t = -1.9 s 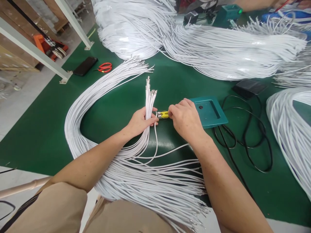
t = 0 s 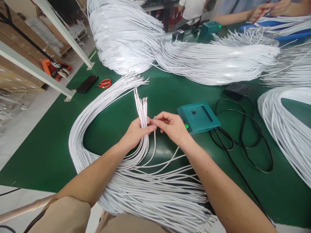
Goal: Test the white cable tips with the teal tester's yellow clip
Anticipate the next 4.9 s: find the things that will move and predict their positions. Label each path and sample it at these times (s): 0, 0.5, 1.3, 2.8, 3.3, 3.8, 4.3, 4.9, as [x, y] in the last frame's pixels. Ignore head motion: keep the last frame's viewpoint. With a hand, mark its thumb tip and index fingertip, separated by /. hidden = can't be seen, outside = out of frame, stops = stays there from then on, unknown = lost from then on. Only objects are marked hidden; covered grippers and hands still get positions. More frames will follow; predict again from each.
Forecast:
single white cable: [155, 144] [156, 144] [156, 145] [157, 148] [155, 147] [153, 167] hidden hidden
single white cable: hidden hidden hidden hidden hidden hidden [156, 142] [162, 149]
left hand: [156, 126]/[148, 124] [156, 127]/[148, 124] [156, 128]/[150, 125] [156, 128]/[155, 120] [154, 128]/[153, 121] [151, 123]/[152, 121] [158, 129]/[154, 127] [158, 128]/[149, 128]
right hand: [153, 120]/[154, 122] [155, 119]/[156, 124] [157, 116]/[156, 124] [170, 120]/[166, 122] [176, 112]/[177, 104] [151, 163]/[158, 167] [160, 114]/[162, 119] [158, 119]/[155, 123]

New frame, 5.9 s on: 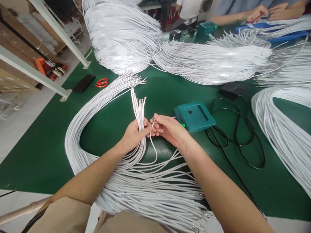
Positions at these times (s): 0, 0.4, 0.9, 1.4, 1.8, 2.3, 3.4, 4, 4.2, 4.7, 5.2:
single white cable: [155, 148] [154, 147] [154, 146] [156, 147] [156, 147] [150, 139] hidden hidden hidden hidden hidden
left hand: [153, 127]/[145, 126] [151, 125]/[148, 116] [150, 125]/[150, 117] [154, 127]/[151, 119] [155, 128]/[152, 121] [151, 126]/[149, 122] [154, 128]/[148, 125] [156, 131]/[148, 127] [155, 131]/[147, 128] [152, 128]/[151, 114] [153, 127]/[151, 118]
right hand: [154, 114]/[152, 122] [152, 118]/[150, 119] [155, 120]/[156, 120] [167, 119]/[164, 122] [172, 112]/[173, 105] [147, 145]/[148, 148] [149, 120]/[152, 123] [153, 112]/[153, 123] [151, 115]/[153, 125] [151, 120]/[151, 123] [163, 119]/[162, 120]

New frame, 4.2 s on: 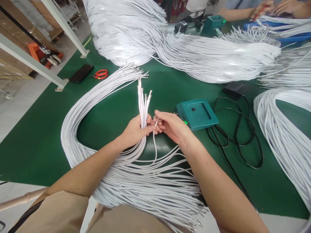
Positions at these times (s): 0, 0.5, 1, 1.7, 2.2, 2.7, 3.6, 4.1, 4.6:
bundle of white cables: [141, 145] [142, 142] [141, 142] [141, 144] [139, 141] [141, 138] [141, 142] stops
single white cable: [155, 146] [154, 143] [155, 143] [155, 144] [153, 143] [152, 154] hidden hidden hidden
left hand: [157, 127]/[149, 123] [154, 124]/[153, 109] [154, 123]/[153, 114] [155, 126]/[153, 116] [153, 123]/[150, 113] [151, 120]/[151, 115] [154, 123]/[147, 120] [156, 125]/[147, 123] [154, 122]/[150, 115]
right hand: [154, 110]/[155, 121] [153, 115]/[153, 118] [165, 115]/[164, 116] [168, 116]/[166, 119] [171, 110]/[170, 102] [148, 148]/[157, 157] [153, 117]/[152, 121] [152, 111]/[154, 121] [156, 110]/[152, 117]

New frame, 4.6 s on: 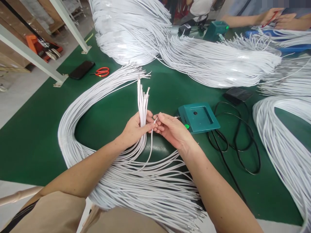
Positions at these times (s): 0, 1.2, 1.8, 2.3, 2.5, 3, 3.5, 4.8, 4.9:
single white cable: hidden hidden hidden hidden hidden [155, 134] [153, 143] stops
left hand: [156, 124]/[152, 117] [154, 123]/[153, 115] [157, 126]/[154, 118] [153, 123]/[150, 115] [152, 118]/[151, 114] [159, 130]/[156, 124] [157, 125]/[152, 120] [155, 123]/[146, 120] [155, 122]/[146, 120]
right hand: [159, 112]/[155, 119] [170, 118]/[165, 117] [169, 116]/[165, 114] [157, 125]/[153, 124] [146, 149]/[149, 155] [163, 111]/[164, 115] [157, 114]/[158, 117] [156, 116]/[161, 123] [155, 116]/[157, 118]

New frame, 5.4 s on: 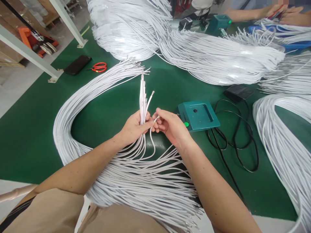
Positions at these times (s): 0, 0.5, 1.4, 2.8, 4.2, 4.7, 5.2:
left hand: [157, 121]/[147, 120] [153, 119]/[152, 109] [152, 119]/[153, 108] [151, 119]/[152, 110] [155, 121]/[152, 115] [154, 120]/[153, 114] [155, 122]/[155, 114]
right hand: [158, 107]/[156, 117] [157, 110]/[154, 116] [155, 115]/[155, 118] [160, 110]/[157, 112] [162, 113]/[157, 114] [162, 115]/[158, 117] [158, 116]/[156, 121]

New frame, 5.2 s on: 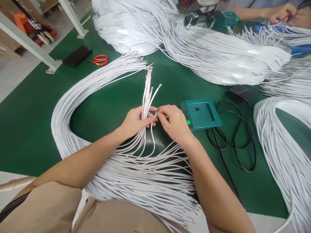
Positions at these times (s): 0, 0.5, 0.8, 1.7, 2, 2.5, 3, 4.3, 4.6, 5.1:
bundle of white cables: [141, 137] [140, 136] [141, 136] [140, 134] [141, 134] [138, 131] [140, 138] stops
single white cable: [154, 139] [153, 138] [154, 139] [154, 141] [147, 151] hidden hidden hidden hidden hidden
single white cable: hidden hidden hidden hidden hidden [148, 134] [152, 139] stops
left hand: [157, 119]/[157, 111] [154, 115]/[153, 109] [156, 117]/[153, 111] [154, 116]/[153, 110] [153, 118]/[152, 112] [149, 113]/[148, 108] [157, 125]/[151, 116] [157, 119]/[150, 113] [158, 120]/[152, 114] [155, 118]/[158, 107]
right hand: [161, 113]/[158, 118] [167, 114]/[164, 114] [173, 114]/[166, 116] [159, 120]/[155, 120] [147, 151]/[153, 157] [150, 133]/[153, 140] [157, 111]/[159, 114] [161, 106]/[156, 111] [161, 104]/[156, 113] [157, 111]/[156, 114]

